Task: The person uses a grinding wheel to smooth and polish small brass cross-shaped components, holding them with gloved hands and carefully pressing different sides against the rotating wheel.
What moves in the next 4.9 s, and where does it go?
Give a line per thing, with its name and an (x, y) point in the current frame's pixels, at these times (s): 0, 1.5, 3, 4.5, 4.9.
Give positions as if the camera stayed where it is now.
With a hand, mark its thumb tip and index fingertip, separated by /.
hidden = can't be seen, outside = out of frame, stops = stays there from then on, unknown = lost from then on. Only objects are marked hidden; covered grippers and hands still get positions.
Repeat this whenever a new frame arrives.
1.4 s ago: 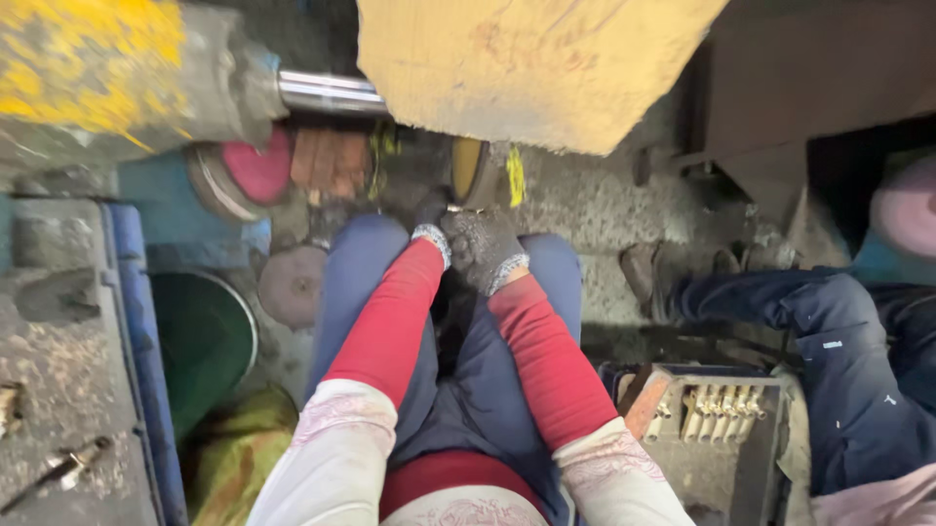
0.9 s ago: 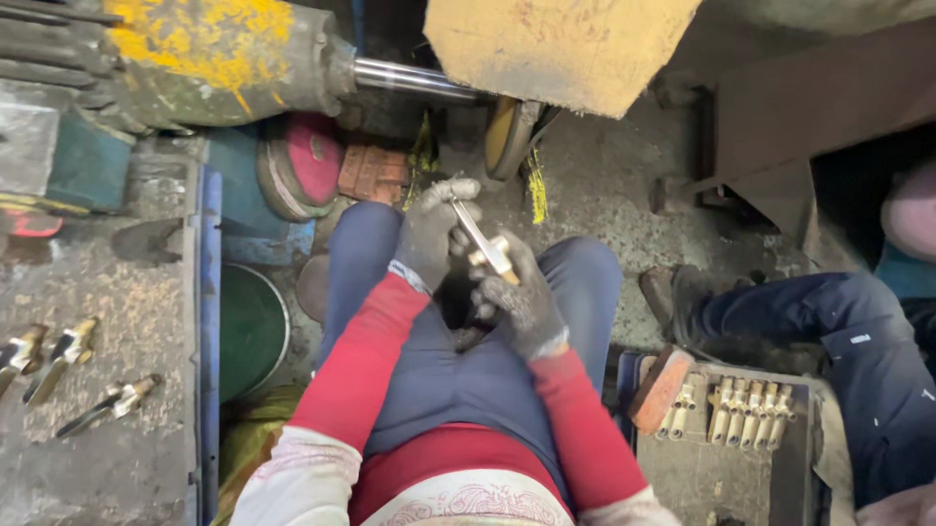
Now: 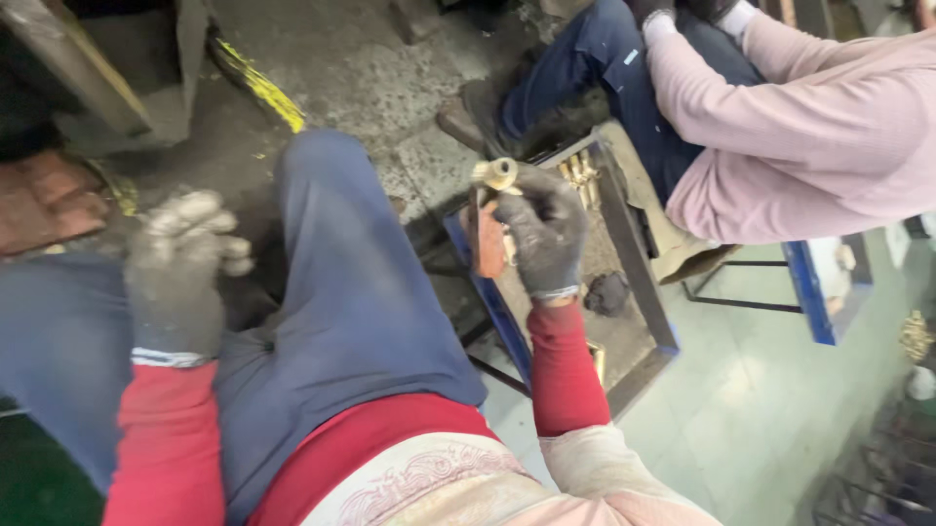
brass cross-shaped fitting: (497, 175) hidden hidden (541, 238) (541, 238)
brass cross-shaped fitting: outside outside outside (164, 205) (175, 219)
left hand: (210, 236)/(211, 208) (227, 251)/(232, 230) outside (132, 205)/(137, 194) (133, 187)/(151, 206)
right hand: (505, 200)/(513, 183) (511, 207)/(535, 192) (321, 202)/(323, 187) (199, 219)/(186, 240) (182, 257)/(179, 259)

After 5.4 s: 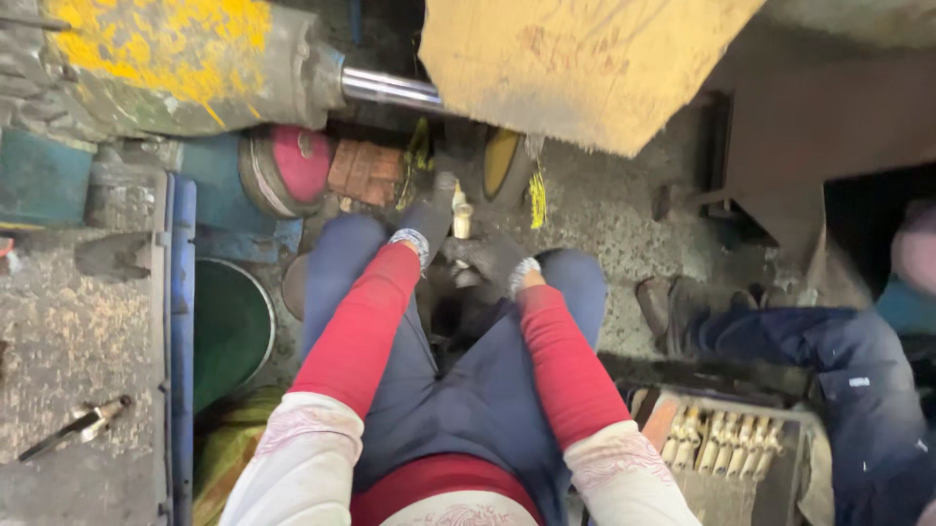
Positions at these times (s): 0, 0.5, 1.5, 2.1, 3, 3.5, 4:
brass cross-shaped fitting: (461, 215) (530, 228) (516, 203) (508, 227) (487, 188) (483, 193) (506, 281)
left hand: (457, 194)/(453, 194) (523, 235)/(525, 247) (515, 229)/(510, 238) (476, 195)/(483, 186) (457, 161)/(467, 152) (454, 167)/(465, 164) (495, 219)/(489, 235)
right hand: (455, 246)/(456, 247) (554, 206)/(548, 199) (516, 213)/(519, 186) (541, 232)/(546, 220) (525, 201)/(504, 217) (526, 195)/(500, 216) (512, 204)/(484, 230)

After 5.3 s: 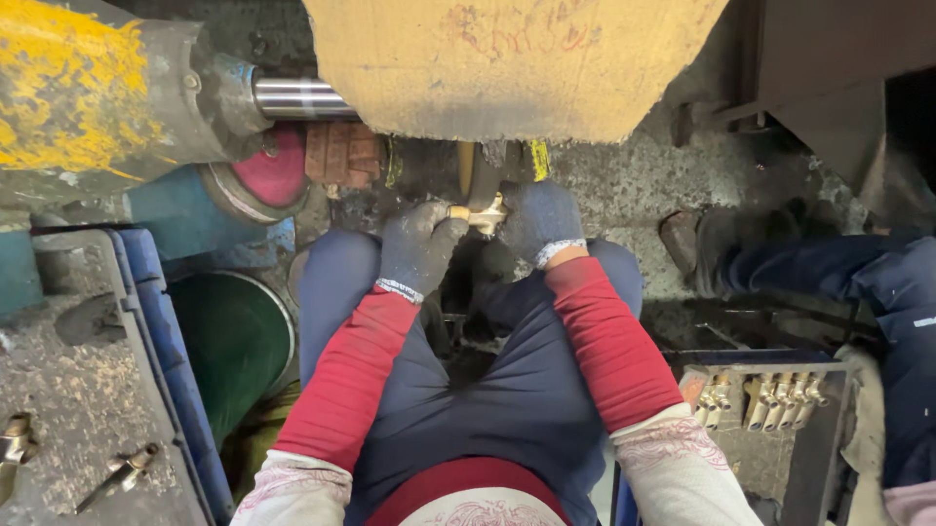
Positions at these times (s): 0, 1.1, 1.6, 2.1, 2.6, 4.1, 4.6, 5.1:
brass cross-shaped fitting: (481, 215) (478, 223) (475, 243) (497, 202) (497, 193) (482, 241) stops
left hand: (460, 222)/(458, 214) (451, 231)/(465, 212) (453, 255)/(468, 223) (475, 215)/(474, 217) (477, 200)/(479, 211) (441, 231)/(462, 214) (443, 221)/(454, 210) (438, 222)/(453, 210)
right hand: (504, 217)/(506, 202) (494, 246)/(505, 224) (509, 265)/(505, 223) (522, 201)/(523, 192) (521, 188)/(521, 184) (495, 272)/(496, 232) (490, 265)/(492, 222) (498, 264)/(497, 219)

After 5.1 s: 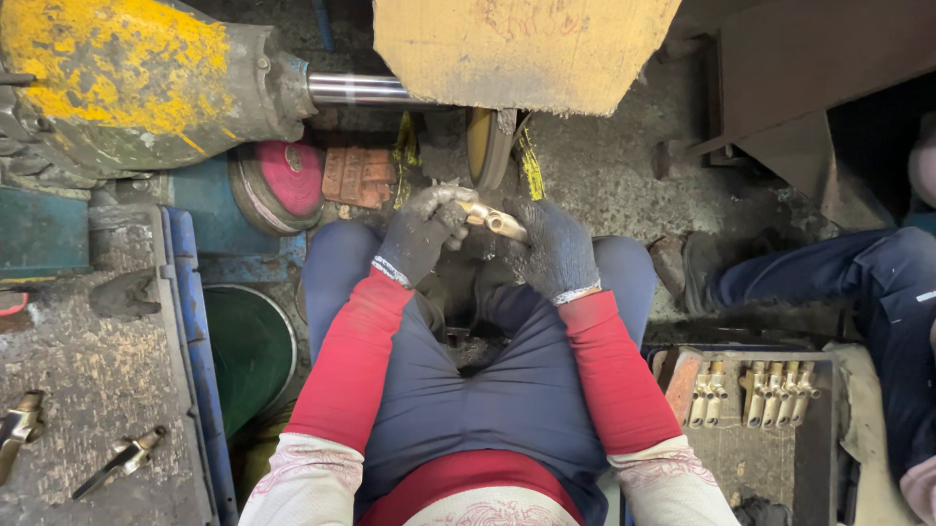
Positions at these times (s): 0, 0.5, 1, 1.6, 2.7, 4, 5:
brass cross-shaped fitting: (493, 221) (492, 217) (498, 214) (512, 224) (463, 215) (449, 215) (501, 229)
left hand: (459, 206)/(471, 200) (453, 210)/(467, 198) (469, 183)/(480, 200) (487, 235)/(484, 229) (473, 230)/(445, 198) (480, 214)/(453, 202) (479, 220)/(492, 211)
right hand: (510, 247)/(509, 203) (512, 243)/(513, 197) (543, 208)/(513, 202) (501, 222)/(499, 211) (501, 226)/(483, 212) (468, 209)/(453, 204) (530, 224)/(513, 218)

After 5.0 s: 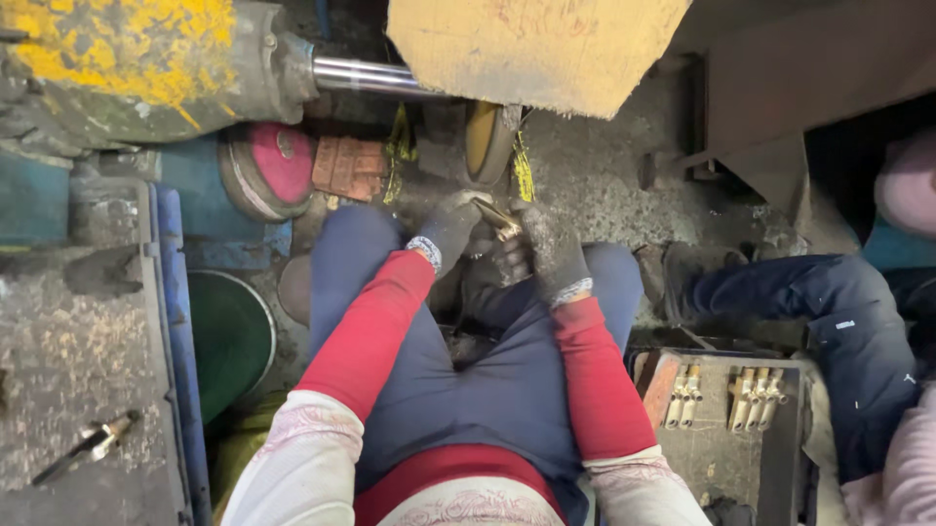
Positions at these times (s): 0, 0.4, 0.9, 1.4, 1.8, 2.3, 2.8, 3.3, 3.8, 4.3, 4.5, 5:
brass cross-shaped fitting: (499, 219) (503, 213) (504, 207) (491, 202) (480, 204) (460, 216) (457, 213) (479, 212) (483, 217) (481, 219) (484, 221) (464, 215)
left hand: (477, 210)/(489, 203) (478, 204)/(480, 209) (480, 197)/(483, 192) (466, 197)/(479, 200) (443, 192)/(448, 197) (464, 216)/(453, 205) (471, 204)/(460, 193) (451, 213)/(453, 196) (467, 210)/(473, 203) (485, 223)/(477, 218) (482, 225)/(473, 221) (450, 202)/(455, 207)
right hand: (528, 214)/(511, 209) (531, 201)/(512, 200) (534, 190)/(518, 205) (522, 184)/(505, 199) (519, 177)/(481, 201) (499, 196)/(440, 211) (489, 205)/(446, 209) (510, 197)/(489, 207) (479, 250)/(473, 228) (470, 230)/(472, 218) (470, 226)/(473, 218) (470, 213)/(462, 214)

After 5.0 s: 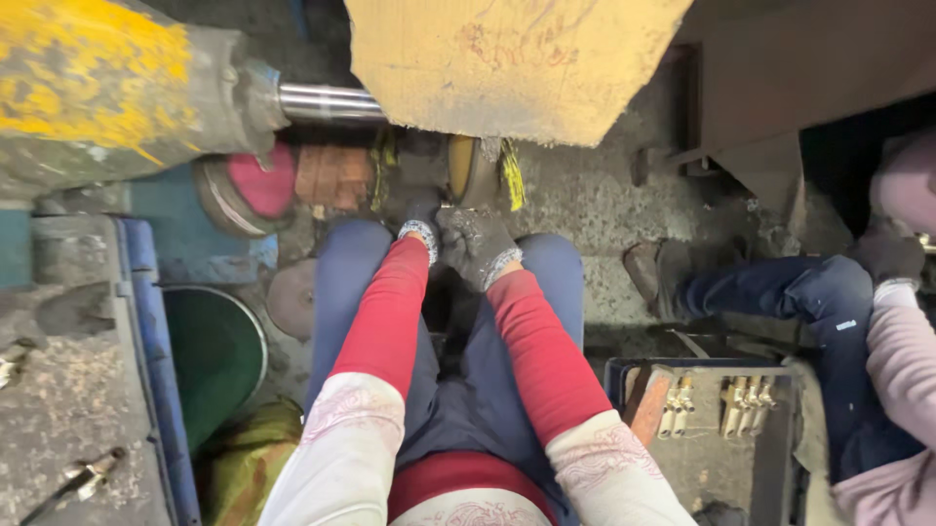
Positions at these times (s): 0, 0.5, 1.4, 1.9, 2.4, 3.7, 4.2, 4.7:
brass cross-shaped fitting: (452, 207) (489, 298) (793, 428) (751, 370) (773, 407) stops
brass cross-shaped fitting: (12, 361) (12, 361) (12, 361) (12, 361) (12, 361) (12, 361) (268, 298) (459, 251)
reddish-brown polishing compound bar: (648, 405) (648, 405) (648, 405) (648, 405) (696, 380) hidden hidden (693, 428)
left hand: (440, 187)/(447, 191) (440, 236)/(466, 215) (541, 339)/(547, 317) (487, 301)/(490, 281) (487, 266)/(495, 251) (141, 308)/(126, 305) (47, 345)/(32, 346) (427, 263)/(440, 237)
right hand: (456, 209)/(448, 210) (488, 343)/(492, 258) (766, 417)/(803, 406) (719, 383)/(728, 370) (658, 371)/(736, 363) (626, 277)/(657, 261) (679, 333)/(731, 322) (455, 324)/(447, 279)

